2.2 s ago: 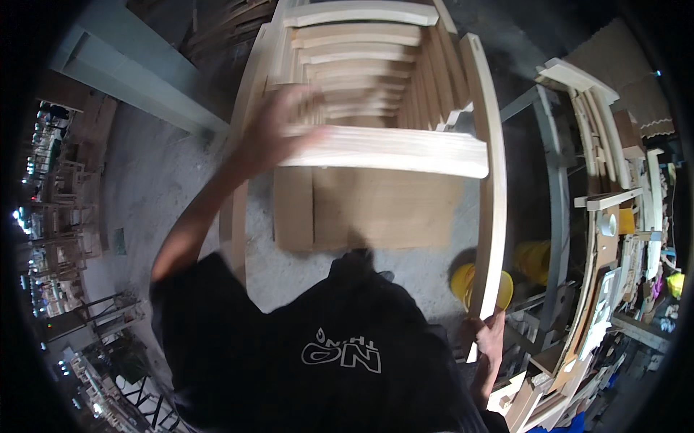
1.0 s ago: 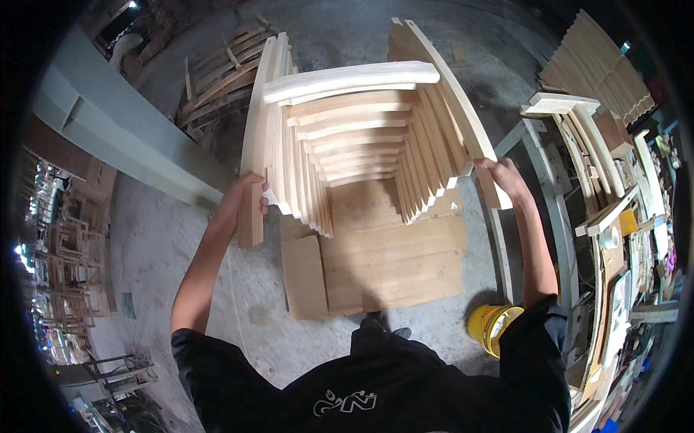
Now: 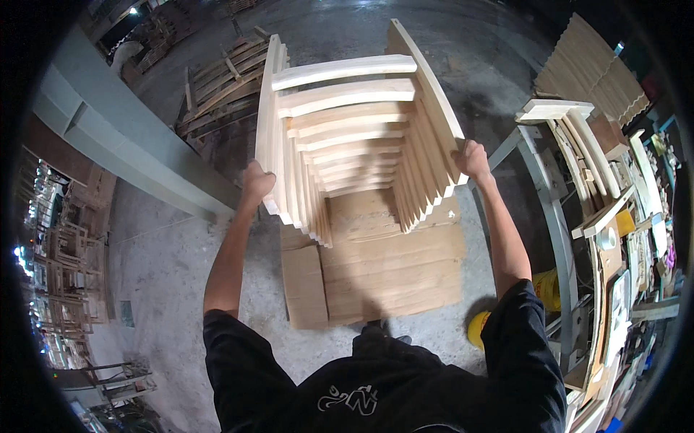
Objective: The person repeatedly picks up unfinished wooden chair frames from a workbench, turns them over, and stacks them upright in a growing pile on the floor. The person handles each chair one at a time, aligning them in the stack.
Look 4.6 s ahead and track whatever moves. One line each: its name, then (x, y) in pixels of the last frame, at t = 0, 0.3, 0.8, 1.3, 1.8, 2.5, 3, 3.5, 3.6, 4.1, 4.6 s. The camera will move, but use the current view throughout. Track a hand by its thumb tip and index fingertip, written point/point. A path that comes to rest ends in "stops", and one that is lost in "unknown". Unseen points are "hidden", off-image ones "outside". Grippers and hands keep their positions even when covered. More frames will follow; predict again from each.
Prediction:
unfinished wooden chair frame: (344, 69) (350, 67) (302, 96) (313, 84) (392, 87) hidden hidden hidden hidden hidden hidden
unfinished wooden chair frame: hidden hidden hidden hidden hidden (580, 431) (580, 431) outside hidden hidden hidden
left hand: (270, 172)/(261, 165) (276, 169)/(259, 158) (271, 168)/(260, 159) (271, 167)/(262, 157) (424, 252)/(422, 228) (531, 428)/(534, 425) (584, 421)/(580, 415) outside unknown
right hand: (453, 150)/(465, 149) (455, 147)/(467, 146) (456, 142)/(466, 139) (455, 144)/(467, 136) (473, 318)/(476, 321) outside (563, 421)/(549, 432) outside outside outside outside

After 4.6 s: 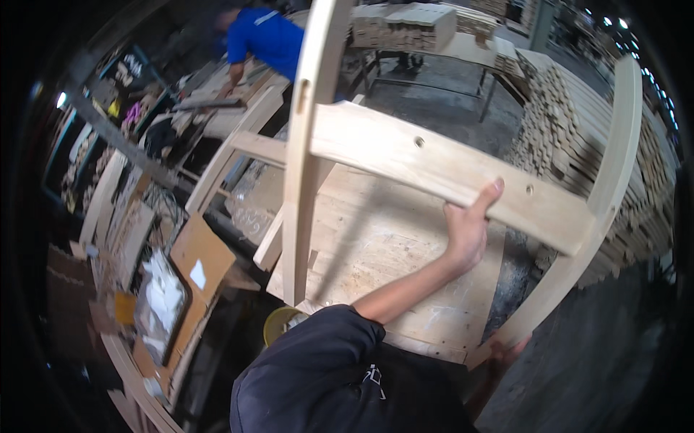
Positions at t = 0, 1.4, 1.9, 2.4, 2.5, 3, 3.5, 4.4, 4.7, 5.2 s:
unfinished wooden chair frame: (450, 175) (403, 199) (402, 198) (422, 208) (421, 209) (435, 214) (389, 197) (423, 198) (418, 197) (412, 200)
left hand: (493, 181)/(482, 172) (434, 184)/(426, 184) (437, 197)/(433, 203) (386, 184)/(376, 179) (359, 193)/(345, 184) (339, 215)/(325, 206) (330, 239)/(325, 215) (328, 259)/(319, 230) (328, 257)/(318, 232) (318, 256)/(309, 241)
right hand: (496, 340)/(525, 322) (471, 294)/(481, 287) (482, 287)/(481, 296) (489, 262)/(488, 275) (488, 264)/(487, 277) (482, 261)/(489, 263) (476, 274)/(483, 279) (489, 179)/(491, 177) stops

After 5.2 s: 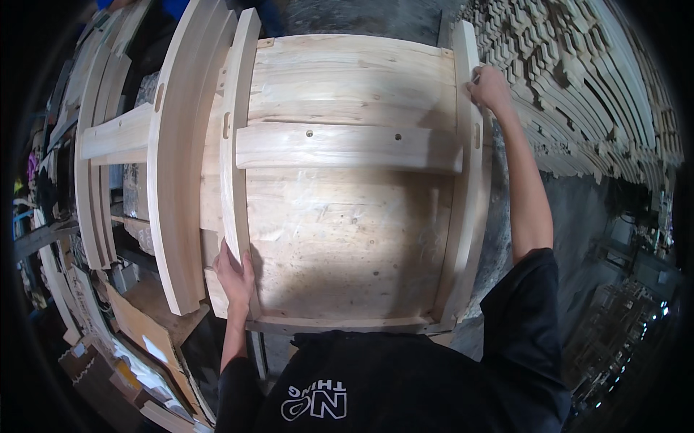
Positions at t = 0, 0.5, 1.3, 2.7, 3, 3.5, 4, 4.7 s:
unfinished wooden chair frame: (349, 146) (349, 146) (350, 145) (347, 144) (352, 143) (339, 147) (353, 144) (424, 51)
left hand: (245, 256)/(224, 241) (245, 256)/(224, 241) (245, 255)/(224, 240) (256, 253)/(213, 232) (253, 238)/(210, 222) (244, 232)/(228, 223) (295, 178)/(298, 172) unknown
right hand: (467, 82)/(475, 78) (468, 84)/(474, 76) (470, 83)/(475, 72) (470, 75)/(479, 64) (470, 74)/(477, 58) (465, 90)/(475, 69) (467, 162)/(484, 150) (547, 233)/(548, 226)

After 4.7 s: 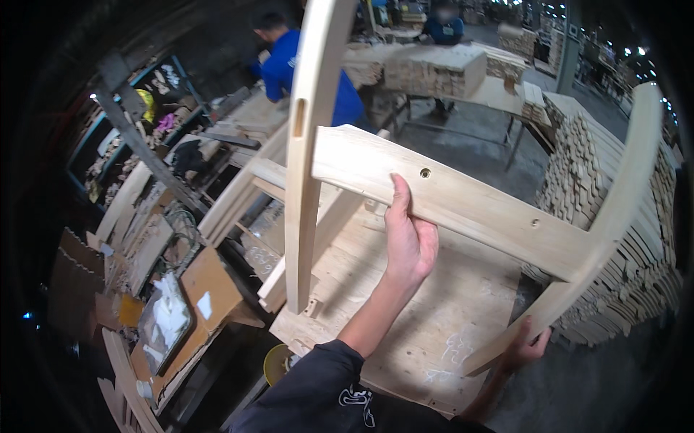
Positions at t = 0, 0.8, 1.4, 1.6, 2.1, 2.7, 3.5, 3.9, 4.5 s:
unfinished wooden chair frame: (450, 202) outside outside (218, 432) outside hidden (106, 411) (109, 399) (102, 392)
left hand: (388, 179)/(408, 164) (226, 417)/outside outside outside unknown
right hand: (529, 320)/(534, 320) (542, 318)/(551, 284) (321, 322)/(314, 295) (266, 307)/(259, 286) (225, 380)/(225, 357) outside/(224, 427) outside outside/(141, 429) outside/(134, 422)

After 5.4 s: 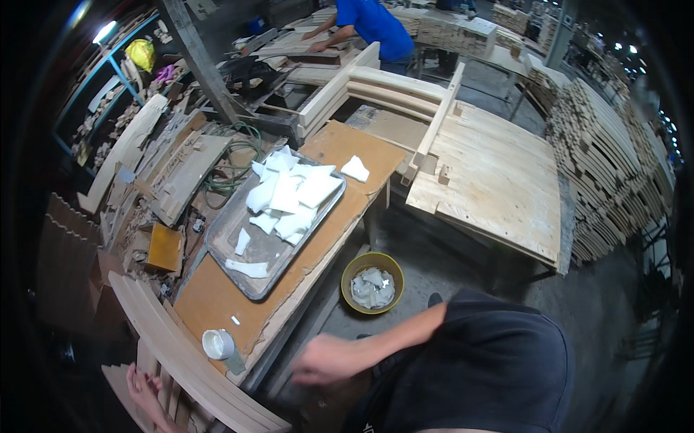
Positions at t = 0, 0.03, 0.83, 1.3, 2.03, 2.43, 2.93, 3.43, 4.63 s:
unfinished wooden chair frame: (397, 82) (397, 82) (397, 82) (403, 87) (505, 110) (509, 147) (500, 147) stops
left hand: (138, 372)/(132, 365) (140, 366)/(134, 358) (404, 83)/(393, 84) (392, 82)/(389, 92) (510, 106)/(509, 109) (508, 147)/(509, 152) (511, 139)/(503, 139) (515, 152)/(507, 153) (460, 148)/(454, 146)
right hand: (300, 380)/(310, 370) (311, 364)/(322, 356) (464, 165)/(464, 165) (417, 133)/(440, 132) (560, 178)/(562, 178) (550, 209)/(554, 213) (546, 206)/(551, 207) (546, 166)/(547, 167) (546, 172)/(554, 177)

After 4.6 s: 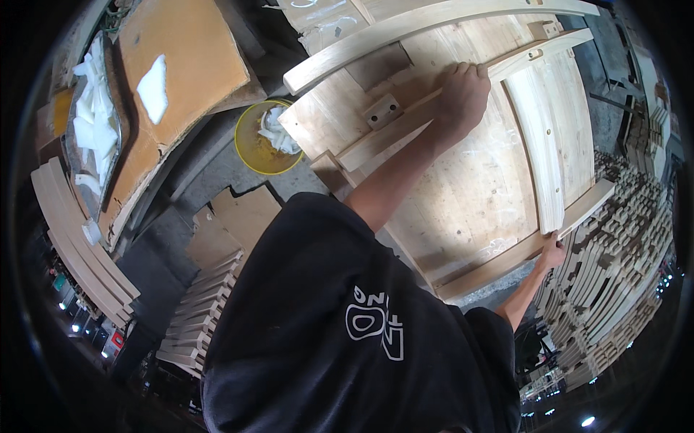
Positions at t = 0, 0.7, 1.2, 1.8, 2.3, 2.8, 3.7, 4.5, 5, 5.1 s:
unfinished wooden chair frame: (539, 149) (544, 154) (572, 186) (566, 213) (572, 208) (583, 216) (573, 216) (599, 276) (427, 410) (381, 399)
left hand: (486, 87)/(480, 75) (481, 91)/(478, 72) (418, 109)/(420, 79) (424, 123)/(443, 87) (398, 154)/(413, 107) (412, 144)/(431, 94) (550, 177)/(552, 149) (610, 307)/(608, 276) (346, 393)/(384, 380) (327, 369)/(359, 374)
right hand: (554, 228)/(553, 240) (542, 246)/(531, 254) (486, 274)/(480, 272) (469, 283)/(468, 280) (588, 211)/(590, 209) (570, 240)/(578, 235) (462, 272)/(479, 278) (504, 284)/(513, 288) (493, 363)/(501, 352) (492, 361)/(499, 350)

